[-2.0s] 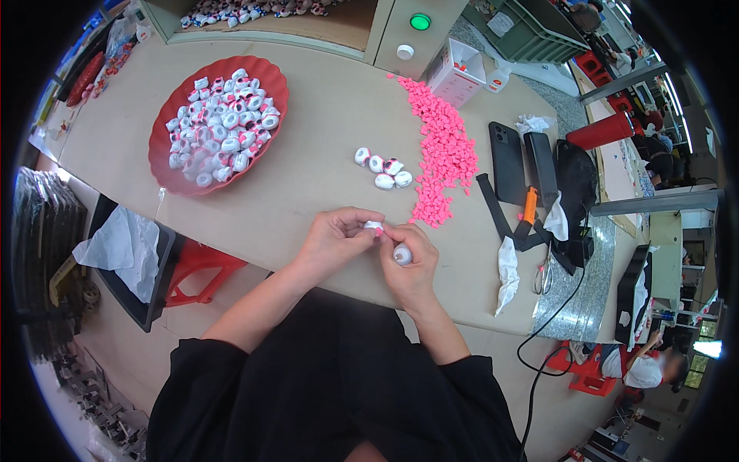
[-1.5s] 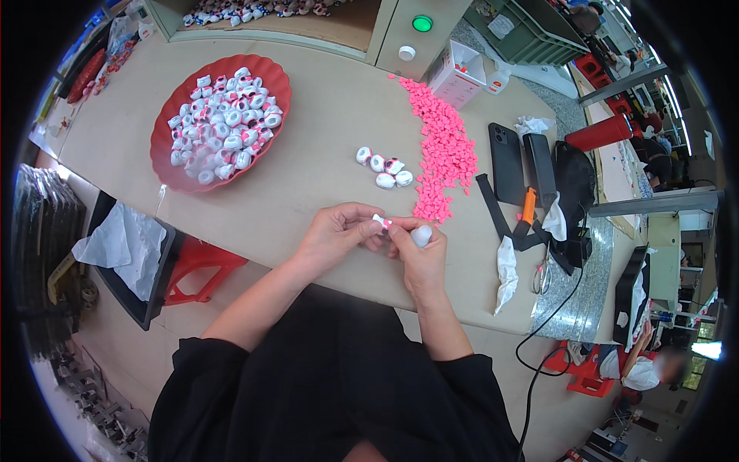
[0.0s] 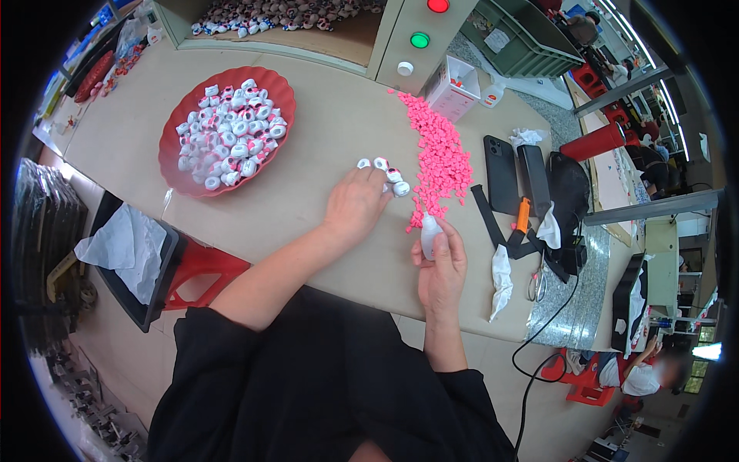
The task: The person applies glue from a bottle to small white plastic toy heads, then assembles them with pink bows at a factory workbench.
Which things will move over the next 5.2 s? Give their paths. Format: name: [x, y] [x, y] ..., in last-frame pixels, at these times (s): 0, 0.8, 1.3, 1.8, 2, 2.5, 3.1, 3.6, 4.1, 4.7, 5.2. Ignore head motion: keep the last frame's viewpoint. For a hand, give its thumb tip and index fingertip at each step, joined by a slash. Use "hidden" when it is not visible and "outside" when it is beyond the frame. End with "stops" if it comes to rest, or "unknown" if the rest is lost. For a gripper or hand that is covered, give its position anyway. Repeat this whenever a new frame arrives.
small glue bottle: [431, 234] [427, 247] [425, 248] [424, 247] [422, 248] [421, 249] [422, 249] [458, 241] [426, 241] [415, 250] [409, 245]
white toy head: [386, 188] [373, 225] stops
left hand: [390, 198]/[383, 182] [376, 237]/[380, 220] stops
right hand: [434, 239]/[437, 221] [424, 251]/[435, 238] [419, 252]/[430, 239] [418, 250]/[430, 240] [416, 251]/[429, 240] [413, 253]/[429, 241] [415, 251]/[429, 242] [456, 249]/[475, 229] [423, 240]/[419, 231] [414, 253]/[414, 241] [410, 251]/[410, 240]

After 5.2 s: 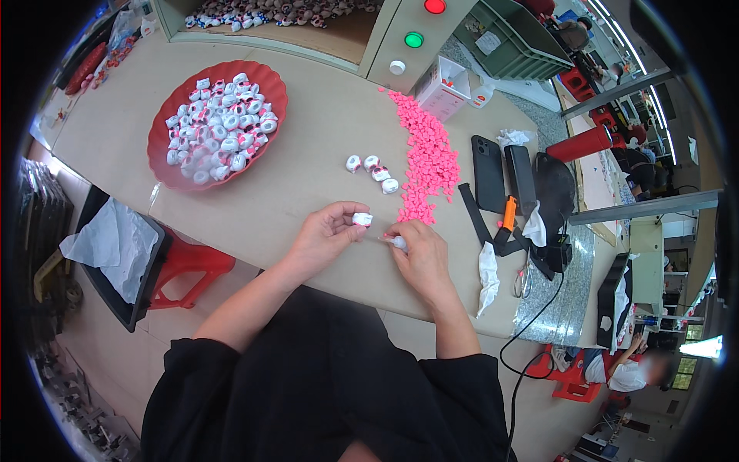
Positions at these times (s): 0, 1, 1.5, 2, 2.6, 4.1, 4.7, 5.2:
small glue bottle: [397, 241] [406, 247] [402, 242] [393, 254] [399, 250] [447, 230] [421, 241] [418, 242]
white toy head: [361, 219] [373, 238] [367, 231] [366, 232] [367, 231] hidden hidden hidden
white toy head: [353, 163] [353, 163] [353, 163] [353, 163] [353, 163] [361, 209] [366, 220] [366, 221]
left hand: [365, 230]/[369, 213] [371, 248]/[381, 231] [370, 240]/[377, 227] [369, 237]/[377, 227] [369, 235]/[376, 226] [363, 221]/[364, 204] [365, 231]/[370, 215] [365, 231]/[372, 215]
right hand: [397, 247]/[398, 237] [379, 248]/[389, 236] [377, 239]/[380, 233] [378, 245]/[380, 238] [380, 242]/[379, 236] [456, 236]/[459, 224] [421, 243]/[427, 235] [414, 245]/[423, 235]

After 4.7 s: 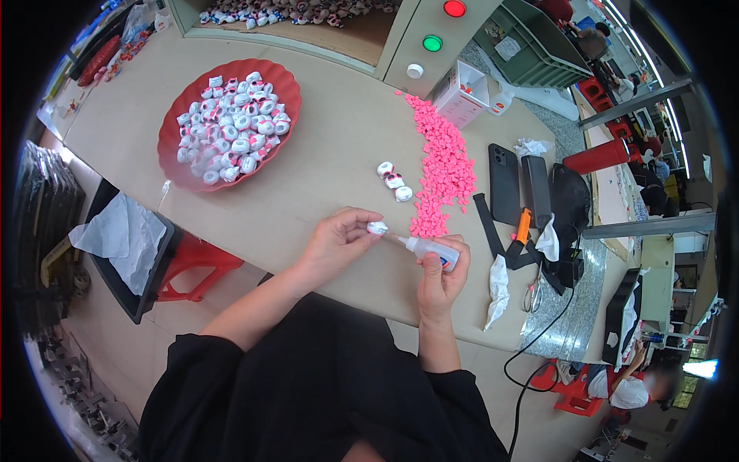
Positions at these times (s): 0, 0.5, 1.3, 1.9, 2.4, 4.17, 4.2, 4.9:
small glue bottle: [432, 252] [428, 253] [425, 252] [424, 254] [425, 253] [447, 245] [442, 241] [428, 277]
left hand: [376, 239]/[381, 222] [375, 238]/[383, 222] [375, 240]/[380, 222] [377, 239]/[378, 222] [375, 239]/[379, 222] [377, 241]/[380, 224] [377, 241]/[380, 224] [367, 229]/[369, 212]
right hand: [431, 254]/[438, 246] [424, 256]/[434, 246] [419, 255]/[432, 245] [416, 257]/[431, 248] [420, 255]/[432, 248] [427, 239]/[432, 230] [426, 240]/[431, 230] [414, 268]/[418, 260]

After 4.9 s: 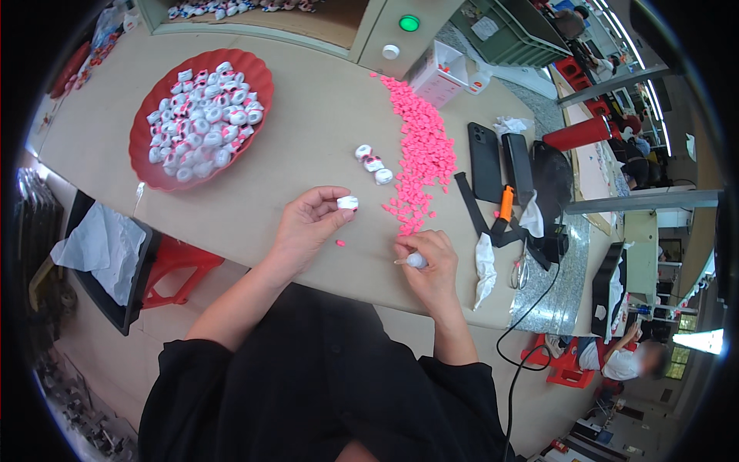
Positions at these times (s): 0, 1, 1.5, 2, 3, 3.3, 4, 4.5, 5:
small glue bottle: [415, 260] [365, 252] [401, 246] [396, 242] [387, 253] [385, 256] [398, 243] stops
white toy head: [348, 203] [322, 200] [361, 232] [356, 234] [357, 229] stops
small pink bow: [341, 244] [358, 241] [367, 239] [365, 237] [360, 234] [360, 234] [366, 225] stops
left hand: [349, 215]/[350, 197] [325, 212]/[326, 194] [360, 243]/[366, 225] [357, 242]/[362, 228] [357, 232]/[362, 223] [357, 234]/[362, 225] [359, 220]/[365, 221] [364, 236]/[367, 224] [358, 225]/[364, 222]
right hand: [400, 252]/[403, 243] [361, 256]/[361, 248] [371, 244]/[378, 239] [365, 240]/[370, 230] [368, 241]/[372, 230] [367, 243]/[370, 233] [375, 233]/[373, 231] stops

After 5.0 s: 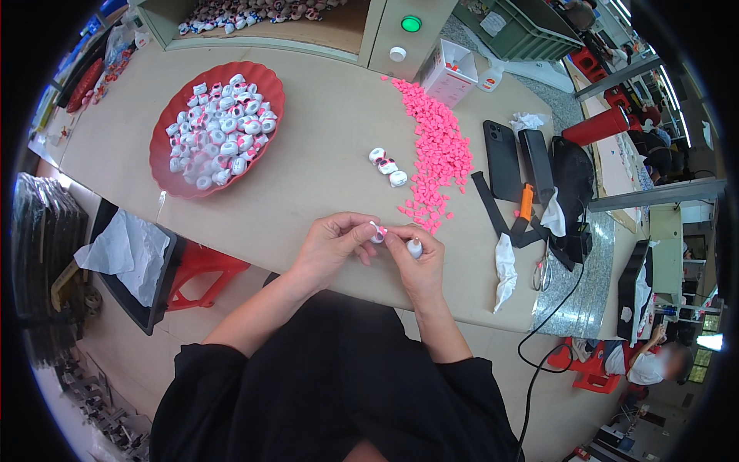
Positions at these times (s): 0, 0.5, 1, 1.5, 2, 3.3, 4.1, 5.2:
small glue bottle: [415, 247] [408, 256] [420, 252] [416, 234] [442, 230] [425, 239] stops
white toy head: [376, 233] [375, 232] [256, 144] hidden hidden hidden hidden hidden
white toy head: [376, 155] [376, 155] [376, 155] [376, 153] [370, 223] stops
small pink bow: [382, 230] [379, 238] [262, 147] hidden hidden hidden hidden hidden
left hand: [373, 228]/[380, 225] [374, 237]/[382, 225] [269, 158]/[265, 140] [365, 166]/[379, 150] [374, 236]/[373, 215] stops
right hand: [390, 239]/[387, 234] [387, 243]/[387, 233] [393, 244]/[400, 234] [419, 237]/[419, 216] [447, 233]/[446, 223] [422, 242]/[430, 233] [409, 247]/[428, 234] [415, 246]/[432, 233]

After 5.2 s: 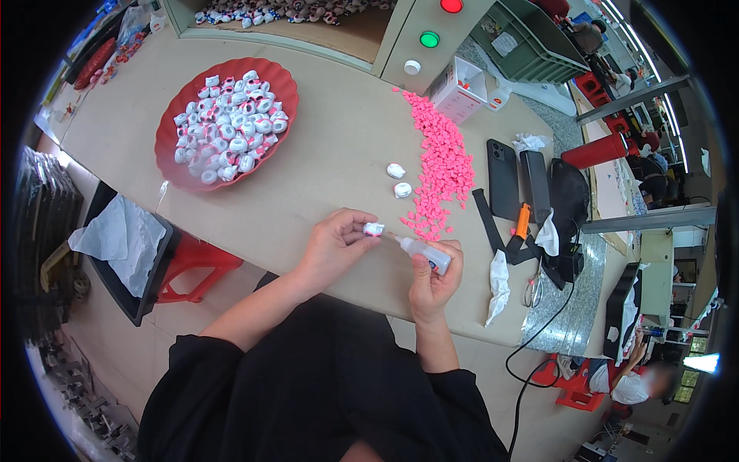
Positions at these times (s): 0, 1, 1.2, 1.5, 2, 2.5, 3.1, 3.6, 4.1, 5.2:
small glue bottle: [425, 253] [425, 254] [427, 253] [469, 244] [518, 281] [457, 296] [459, 280] [472, 274] [438, 291] [491, 279]
white toy head: [373, 229] [374, 231] [374, 230] [372, 225] [400, 247] [414, 272] [413, 281] [413, 273] [407, 265] [406, 267]
crumpled white tissue: [499, 286] [499, 286] [499, 286] [499, 286] [498, 284] [413, 318] [421, 308] [429, 300] [458, 273] [518, 270]
left hand: [374, 241]/[375, 222] [373, 243]/[375, 225] [373, 242]/[375, 224] [373, 237]/[376, 219] [397, 254]/[407, 238] [412, 281]/[419, 267] [412, 288]/[420, 276] [411, 285]/[418, 272] [407, 276]/[413, 263] [406, 281]/[413, 265]
right hand: [415, 257]/[433, 246] [420, 256]/[430, 249] [422, 255]/[430, 248] [471, 253]/[473, 241] [514, 278]/[518, 271] [433, 293]/[435, 289] [439, 271]/[439, 275] [462, 261]/[458, 263] [436, 293]/[444, 278] [478, 265]/[484, 263]

